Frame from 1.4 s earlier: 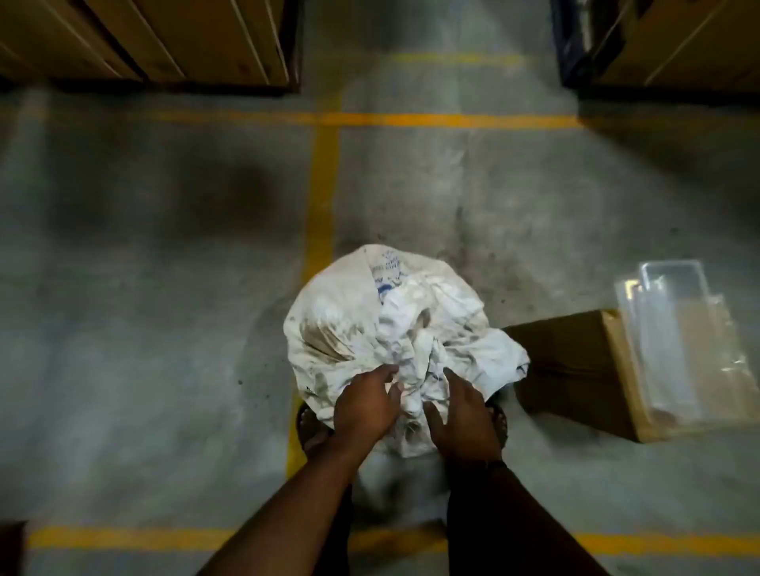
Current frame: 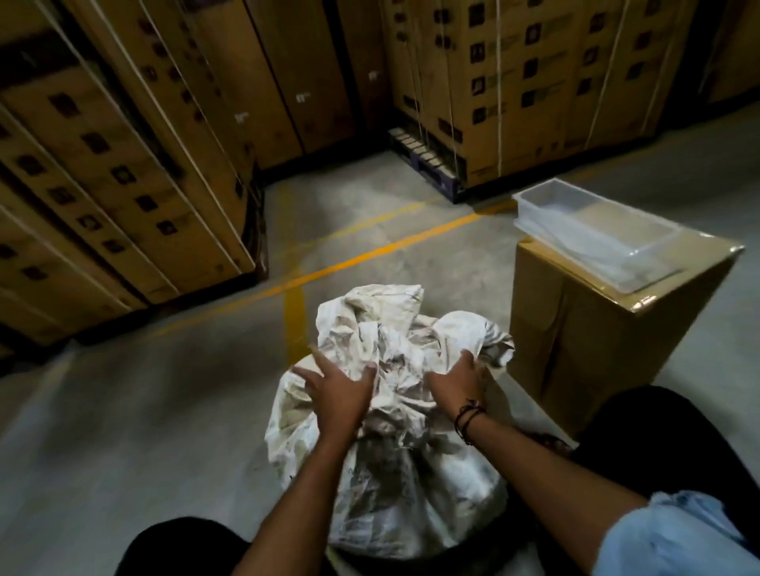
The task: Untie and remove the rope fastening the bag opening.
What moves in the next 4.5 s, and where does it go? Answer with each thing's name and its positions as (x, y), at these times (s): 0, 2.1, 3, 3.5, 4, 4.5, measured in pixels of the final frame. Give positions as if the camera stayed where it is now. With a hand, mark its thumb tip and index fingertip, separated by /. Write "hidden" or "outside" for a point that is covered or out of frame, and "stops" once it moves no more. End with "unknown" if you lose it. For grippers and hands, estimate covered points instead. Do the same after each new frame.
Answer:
white woven sack with blue print: (392, 422) (370, 415) (364, 435) (367, 440) (358, 432) (344, 416)
thin black tie rope: hidden hidden (345, 413) (354, 415) (356, 399) (346, 417)
left hand: (376, 362)/(318, 347) (299, 376)/(289, 360) (321, 403)/(318, 396) (346, 424)/(337, 391) (358, 421)/(356, 403) (342, 425)/(340, 428)
right hand: (421, 373)/(458, 352) (335, 392)/(340, 365) (365, 402)/(358, 385) (369, 424)/(356, 405) (378, 381)/(379, 389) (350, 433)/(353, 438)

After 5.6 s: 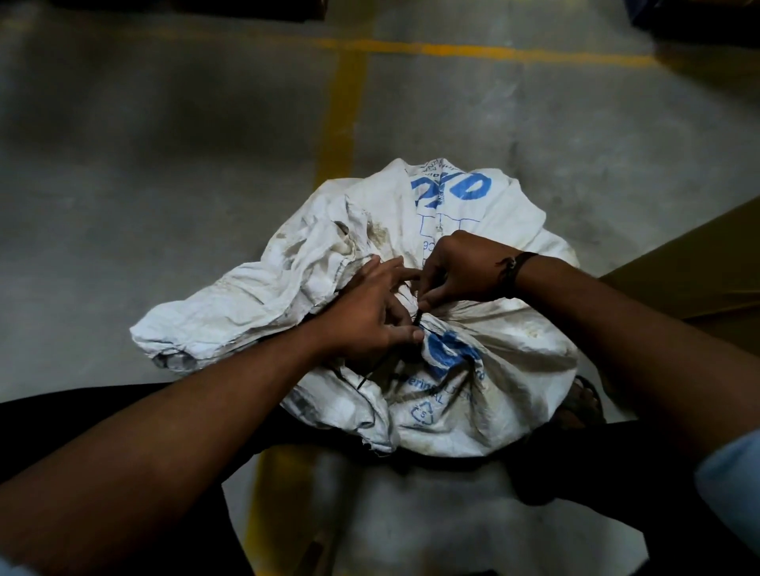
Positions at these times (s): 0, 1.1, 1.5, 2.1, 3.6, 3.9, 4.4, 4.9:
thin black tie rope: (417, 318) (427, 322) (432, 330) (417, 320) (414, 328) (415, 325) stops
left hand: (421, 329)/(413, 306) (425, 316)/(406, 313) (421, 315)/(402, 303) (413, 319)/(389, 320) (411, 336)/(402, 337) (410, 326)/(399, 320) (411, 323)/(402, 316) (412, 328)/(403, 300)

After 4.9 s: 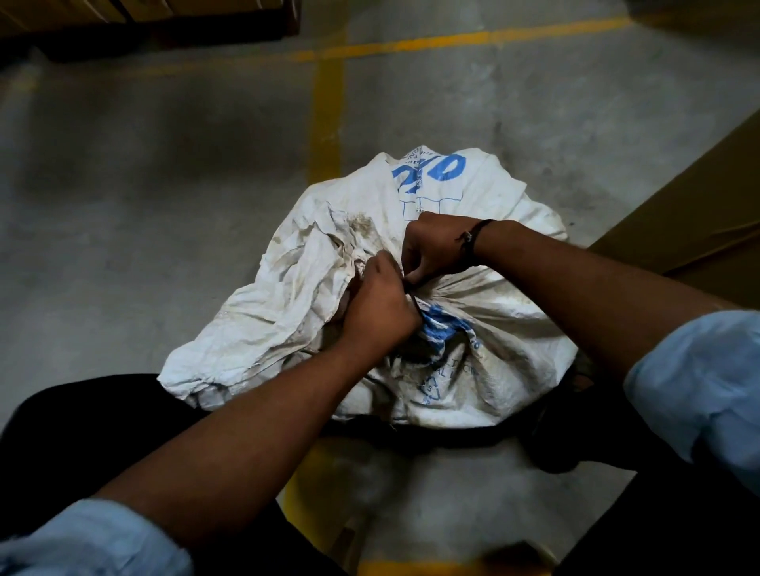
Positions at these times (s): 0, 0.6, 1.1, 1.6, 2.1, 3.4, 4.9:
thin black tie rope: (411, 296) (406, 293) (401, 289) (406, 287) (405, 284) (397, 287) (384, 310)
left hand: (405, 302)/(393, 277) (399, 299)/(397, 265) (399, 301)/(395, 264) (392, 291)/(394, 282) (388, 290)/(400, 280) (403, 300)/(390, 287) (409, 285)/(387, 301)

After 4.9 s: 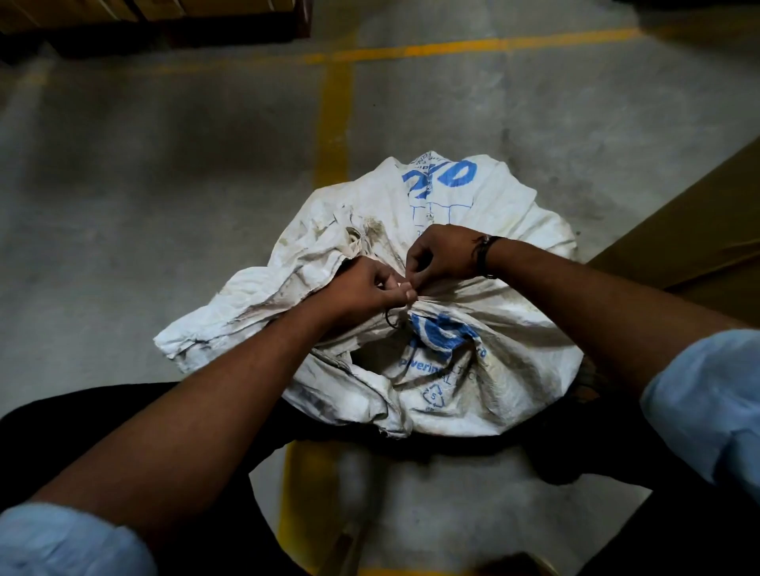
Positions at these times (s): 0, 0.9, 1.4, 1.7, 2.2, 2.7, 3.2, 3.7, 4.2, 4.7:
white woven sack with blue print: (411, 299) (412, 300) (412, 298) (412, 300) (413, 305) (425, 290) stops
thin black tie rope: (391, 316) (388, 321) (403, 308) (408, 328) (416, 277) (433, 233) (491, 189) (597, 72) outside outside
left hand: (416, 292)/(394, 307) (408, 308)/(391, 312) (416, 289)/(401, 312) (399, 305)/(398, 277) (415, 278)/(417, 273) (431, 223)/(432, 218) (466, 159)/(465, 156) (503, 58)/(494, 68) outside outside
right hand: (411, 284)/(412, 282) (407, 289)/(411, 285) (405, 289)/(413, 284) (418, 285)/(410, 283) (415, 253)/(419, 258) (446, 226)/(425, 220) (463, 191)/(461, 161) (568, 157)/(560, 156) outside outside

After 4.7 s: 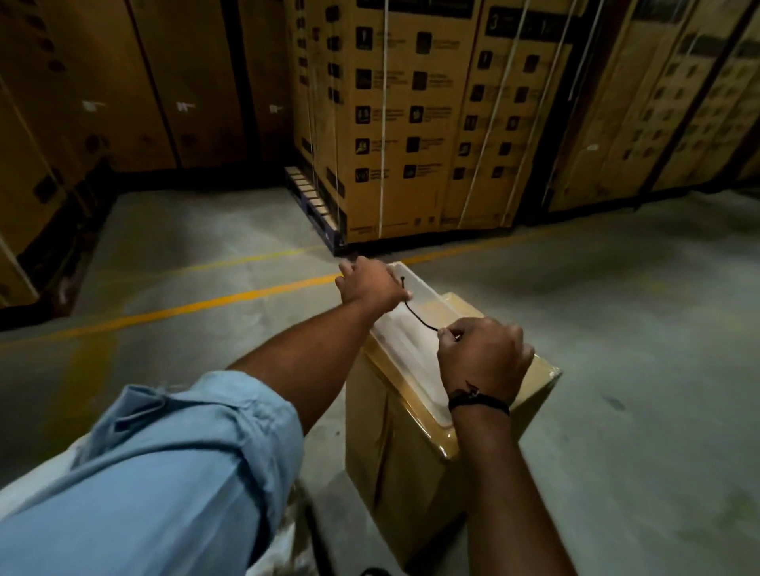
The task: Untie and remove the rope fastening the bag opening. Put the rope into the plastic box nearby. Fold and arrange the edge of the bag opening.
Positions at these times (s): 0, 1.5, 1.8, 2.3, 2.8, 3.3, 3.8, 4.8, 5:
white woven sack with blue print: (279, 540) outside outside outside outside outside outside outside outside
thin black tie rope: (417, 316) (360, 371) stops
left hand: (412, 295)/(392, 287) outside outside outside outside outside outside outside outside
right hand: (453, 323)/(458, 323) outside (86, 539)/(133, 546) (59, 491)/(62, 493) outside (36, 499)/(25, 462) outside/(56, 492) outside outside

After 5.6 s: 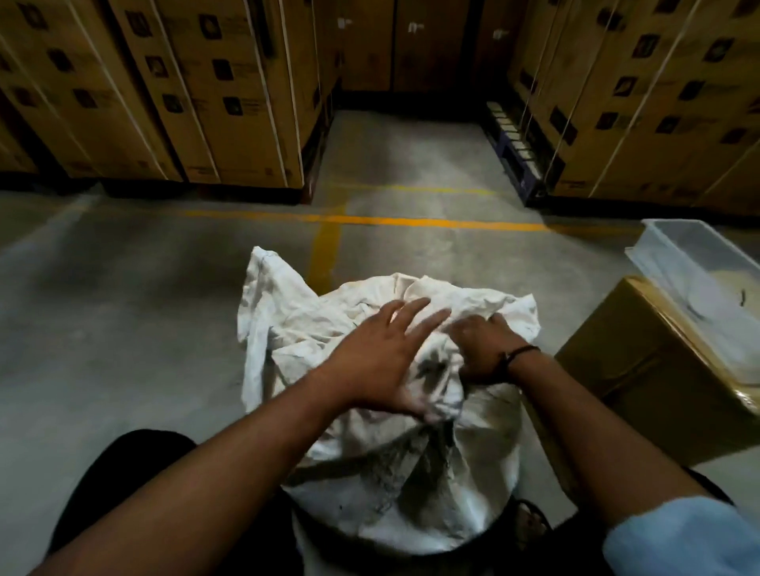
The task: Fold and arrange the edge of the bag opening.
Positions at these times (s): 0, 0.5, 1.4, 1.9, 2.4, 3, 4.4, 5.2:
white woven sack with blue print: (394, 410) (398, 407) (395, 405) (393, 407) (397, 407) (396, 402) (398, 390) (385, 376)
left hand: (433, 414)/(443, 310) (353, 271)/(372, 234) (346, 292)/(378, 249) (378, 296)/(374, 265) (360, 324)/(388, 274) (397, 352)/(386, 316) (381, 383)/(394, 336) (381, 427)/(374, 396)
right hand: (455, 372)/(445, 336) (464, 323)/(445, 261) (474, 294)/(472, 293) (419, 333)/(432, 265) (445, 307)/(427, 283) (455, 337)/(448, 308) (419, 371)/(415, 346) (395, 378)/(386, 360)

